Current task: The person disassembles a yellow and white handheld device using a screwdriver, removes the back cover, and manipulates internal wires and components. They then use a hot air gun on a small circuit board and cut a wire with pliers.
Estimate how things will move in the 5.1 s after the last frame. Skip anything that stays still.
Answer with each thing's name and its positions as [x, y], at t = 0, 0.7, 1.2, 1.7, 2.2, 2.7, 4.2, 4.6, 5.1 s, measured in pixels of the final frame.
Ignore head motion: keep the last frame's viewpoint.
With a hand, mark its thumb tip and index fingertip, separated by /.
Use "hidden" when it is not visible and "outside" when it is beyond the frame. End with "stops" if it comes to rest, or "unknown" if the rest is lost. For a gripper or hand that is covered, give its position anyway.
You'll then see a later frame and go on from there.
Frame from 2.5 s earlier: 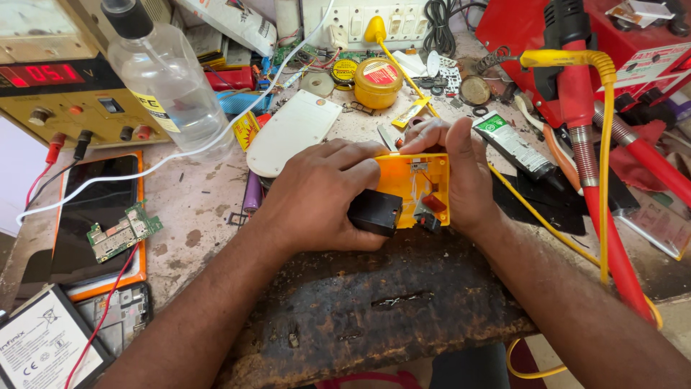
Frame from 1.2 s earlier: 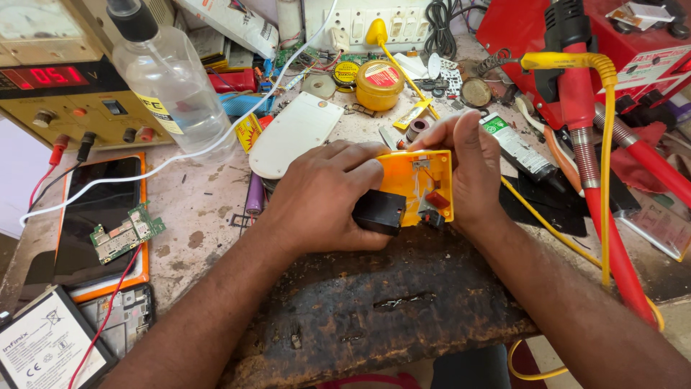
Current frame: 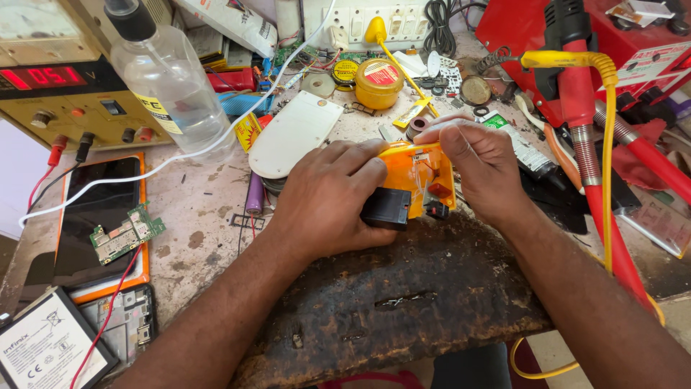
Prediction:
yellow plastic device casing: [402, 179] [405, 172] [394, 162] [394, 165] [383, 170] [386, 166] [367, 176] stops
black rectangular battery: [384, 209] [390, 203] [396, 205] [364, 220] stops
red power supply lead: [111, 305] [111, 305] [111, 305] [111, 305] [111, 305] [111, 305] [111, 305] [111, 305] outside
left hand: [387, 230]/[376, 172] [390, 219]/[379, 166] [381, 213]/[385, 169] [412, 246]/[385, 164] [367, 168]/[364, 154] [371, 172]/[364, 159] outside [66, 155]/[35, 162] [59, 180]/[39, 172]
right hand: [448, 132]/[421, 143] [448, 124]/[425, 138] [429, 156]/[412, 135] [421, 169]/[405, 137] [419, 199]/[434, 168] [431, 184]/[431, 166] [433, 175]/[440, 175] stops

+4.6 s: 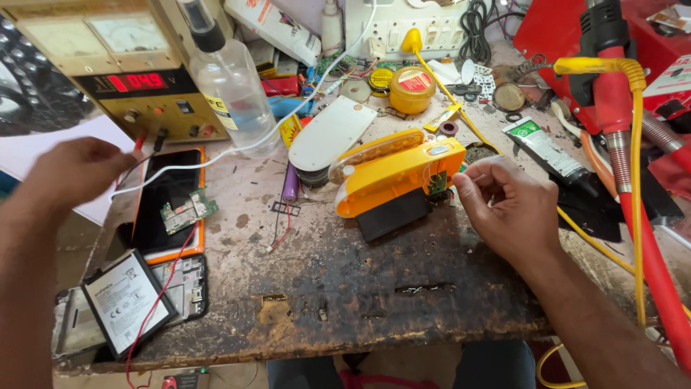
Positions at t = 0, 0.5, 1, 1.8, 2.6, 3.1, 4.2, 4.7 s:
small green circuit board: [188, 211] [188, 211] [188, 211] [191, 220] [231, 248] [285, 206] [291, 224] [293, 226]
red power supply lead: [160, 294] [120, 160] [148, 210] [205, 312] [292, 358] [348, 311] [307, 337] [306, 337]
yellow soldering iron: [583, 66] [583, 66] [583, 66] [583, 66] [583, 66] [573, 61] [451, 260] [422, 270]
left hand: [146, 150]/[121, 155] [139, 170]/[124, 162] unknown
right hand: [460, 178]/[470, 176] [461, 177]/[471, 175] [457, 182]/[467, 179] [317, 388]/[303, 370] [385, 318]/[383, 280] [554, 63]/[573, 57] [426, 246]/[435, 224] [401, 261]/[410, 239]

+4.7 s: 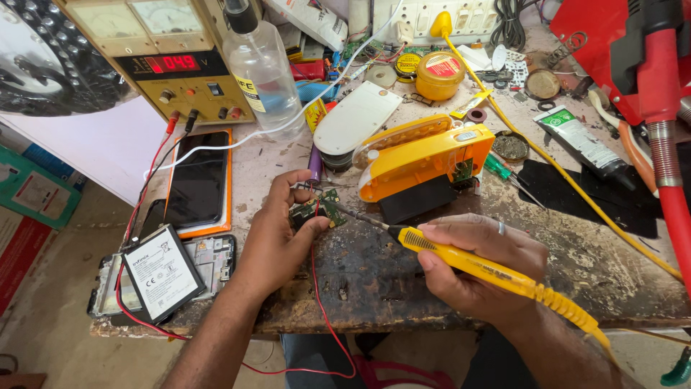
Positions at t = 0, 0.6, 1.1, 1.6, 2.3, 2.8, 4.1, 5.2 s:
small green circuit board: [317, 211] [318, 212] [318, 211] [318, 211] [320, 207] [257, 175] [255, 202] [255, 202]
red power supply lead: [326, 319] [324, 318] [323, 319] [319, 321] [316, 319] [291, 296] [398, 276] [445, 337]
yellow soldering iron: [451, 255] [466, 229] [468, 226] [470, 224] [524, 204] outside [631, 48] [631, 48]
left hand: [324, 221]/[306, 174] [324, 223]/[304, 171] [323, 222]/[304, 170] [322, 222]/[302, 169] [312, 211]/[305, 171] [241, 182]/[220, 166] [387, 283]/[388, 262] [350, 354]/[364, 342]
right hand: [426, 249]/[436, 227] [444, 228]/[448, 211] [446, 224]/[447, 208] [449, 221]/[450, 206] [529, 201]/[520, 188] outside [396, 295]/[386, 239] [499, 235]/[464, 222]

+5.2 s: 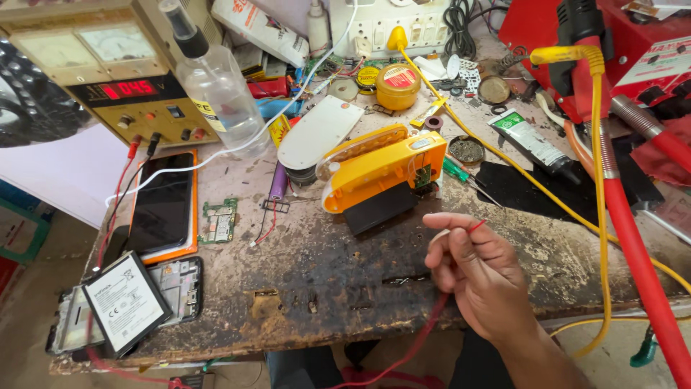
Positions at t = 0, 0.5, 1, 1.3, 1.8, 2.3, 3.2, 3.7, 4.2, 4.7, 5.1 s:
yellow plastic device casing: [383, 171] [383, 171] [383, 171] [383, 171] [383, 171] [383, 171] [389, 180] [387, 186] [393, 188] [358, 180] [358, 180]
black rectangular battery: [380, 209] [380, 209] [380, 209] [380, 209] [380, 209] [383, 218] [387, 233] [396, 243] [408, 251] stops
red power supply lead: [419, 340] outside [369, 340] [427, 326] [400, 330] [400, 321] [363, 304] [368, 308] [377, 317] [400, 314] [417, 309]
black power supply lead: [119, 198] [242, 329] [350, 277] [441, 278] [348, 287] [361, 322] [341, 296] [347, 321] [347, 324] [344, 323] [374, 308]
left hand: [334, 366]/[348, 353] [158, 333]/[184, 290] [331, 359]/[352, 345] [433, 304]/[430, 252] [415, 141]/[431, 130] [436, 202]/[427, 196] [390, 154]/[380, 142] [398, 161]/[381, 147] [408, 159]/[383, 156] [386, 141]/[395, 130] [438, 176]/[441, 171]
right hand: [462, 235]/[430, 225] [424, 376]/[415, 379] [480, 238]/[468, 232] [411, 291]/[406, 288] [460, 185]/[443, 193] [438, 213]/[439, 200] [453, 166]/[447, 153] [445, 184]/[448, 176] [438, 190]/[447, 204] [484, 175]/[477, 161] [457, 199]/[456, 180]

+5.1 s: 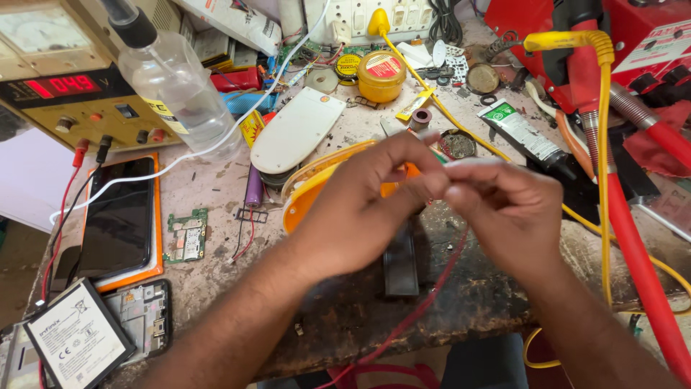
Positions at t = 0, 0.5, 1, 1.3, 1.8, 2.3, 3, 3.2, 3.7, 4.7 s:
yellow plastic device casing: [345, 182] [345, 182] [345, 182] [345, 182] [375, 177] [363, 186] stops
red power supply lead: [410, 319] [420, 312] [319, 306] [306, 337] [308, 353] [307, 347] [306, 356] stops
black power supply lead: [367, 323] [403, 301] [510, 169] [444, 302] [437, 296] [434, 296] [438, 307] [447, 299] [438, 310] [451, 309]
left hand: [431, 176]/[433, 170] [440, 177]/[456, 170] [389, 140]/[394, 131] [386, 163]/[395, 144] [387, 180]/[388, 159] [395, 175]/[382, 161] [400, 178]/[391, 170] [402, 181]/[394, 168] stops
right hand: [447, 197]/[446, 176] [472, 205]/[457, 182] [504, 179]/[470, 164] [475, 174]/[455, 155] [450, 164]/[448, 138] [437, 175]/[433, 153] [438, 193]/[434, 172] [443, 192]/[438, 174] [429, 205]/[442, 178] [465, 203]/[466, 177]

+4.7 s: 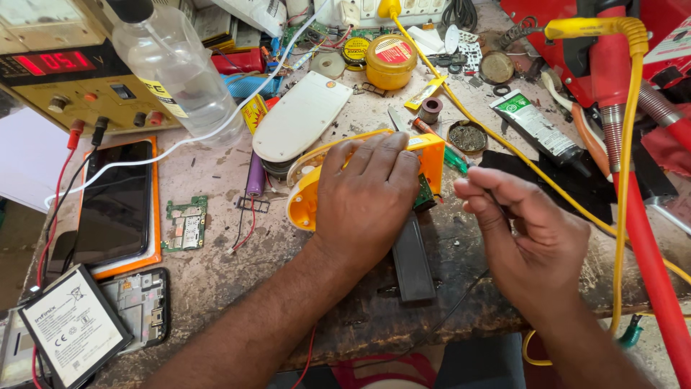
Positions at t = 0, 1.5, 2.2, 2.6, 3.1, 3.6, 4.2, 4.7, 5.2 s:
red power supply lead: [310, 351] [308, 353] [309, 358] [310, 360] [311, 361] [312, 359] [311, 354] [313, 335] [312, 340]
black power supply lead: [456, 306] [451, 312] [445, 308] [444, 312] [442, 312] [443, 310] [441, 311] [444, 301] [451, 295]
right hand: [475, 197]/[477, 170] [457, 197]/[460, 179] [435, 183]/[439, 174] [436, 183]/[436, 173] [439, 184]/[437, 177] [442, 187]/[435, 178] [439, 191]/[433, 182] [434, 194]/[433, 184] [448, 185]/[455, 172]

